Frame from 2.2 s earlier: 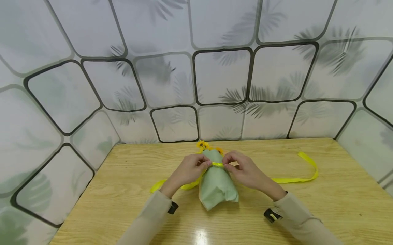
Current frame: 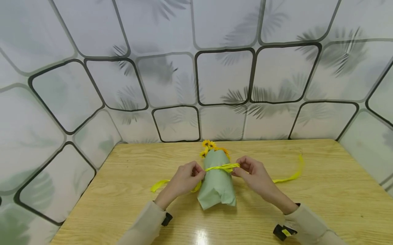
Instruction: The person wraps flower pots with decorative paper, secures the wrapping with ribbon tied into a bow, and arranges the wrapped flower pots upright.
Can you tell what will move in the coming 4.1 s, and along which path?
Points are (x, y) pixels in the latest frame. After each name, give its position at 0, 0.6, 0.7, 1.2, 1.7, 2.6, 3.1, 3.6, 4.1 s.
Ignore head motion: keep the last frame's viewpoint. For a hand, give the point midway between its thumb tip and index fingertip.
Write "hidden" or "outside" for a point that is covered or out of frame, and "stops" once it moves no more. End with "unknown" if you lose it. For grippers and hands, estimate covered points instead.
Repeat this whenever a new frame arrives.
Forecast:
right hand: (234, 168) (236, 165) (233, 168) (234, 174) (246, 183) (254, 169) (252, 162) stops

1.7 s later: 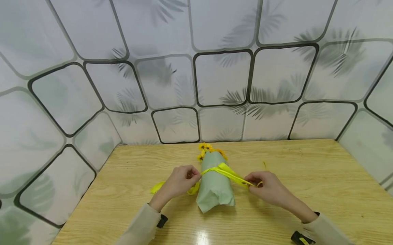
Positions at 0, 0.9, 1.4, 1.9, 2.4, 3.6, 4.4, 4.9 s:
right hand: (245, 184) (253, 170) (251, 162) (254, 161) (254, 161) (254, 181) (272, 166) (277, 159)

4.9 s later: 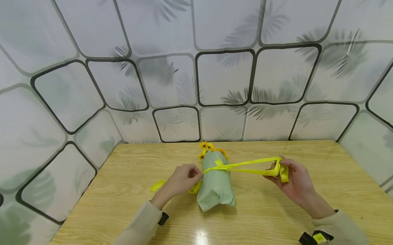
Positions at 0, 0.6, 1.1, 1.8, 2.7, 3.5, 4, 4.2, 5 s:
left hand: (202, 176) (202, 175) (204, 175) (204, 174) (203, 178) (200, 176) (200, 171) (201, 169) (204, 166)
right hand: (278, 160) (286, 161) (290, 152) (283, 153) (243, 183) (244, 190) (249, 189) (254, 185) (290, 181)

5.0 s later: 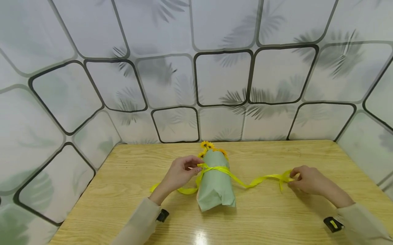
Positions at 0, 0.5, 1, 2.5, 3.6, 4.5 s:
yellow ribbon: (221, 169) (220, 169) (220, 169) (220, 168) (206, 167) (207, 168)
left hand: (203, 166) (201, 165) (199, 163) (199, 165) (203, 166) (205, 153)
right hand: (289, 181) (296, 169) (302, 163) (234, 141) (206, 165) (209, 163)

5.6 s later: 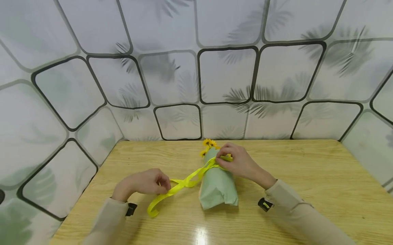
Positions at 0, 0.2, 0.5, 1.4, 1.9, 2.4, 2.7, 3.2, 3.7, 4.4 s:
left hand: (169, 190) (177, 184) (201, 162) (185, 153) (188, 178) (204, 162) (193, 166) (205, 171) (207, 165) (210, 163)

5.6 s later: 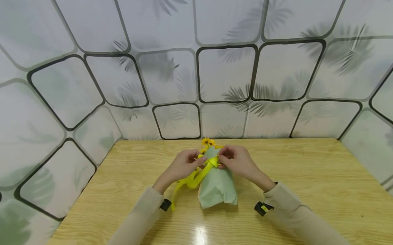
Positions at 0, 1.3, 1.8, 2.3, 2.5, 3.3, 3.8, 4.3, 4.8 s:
left hand: (205, 162) (203, 163) (201, 167) (200, 157) (202, 153) (203, 156) (203, 156) (195, 167) (202, 180)
right hand: (218, 157) (231, 162) (239, 169) (238, 161) (239, 150) (234, 155) (233, 157) (237, 159) (239, 161)

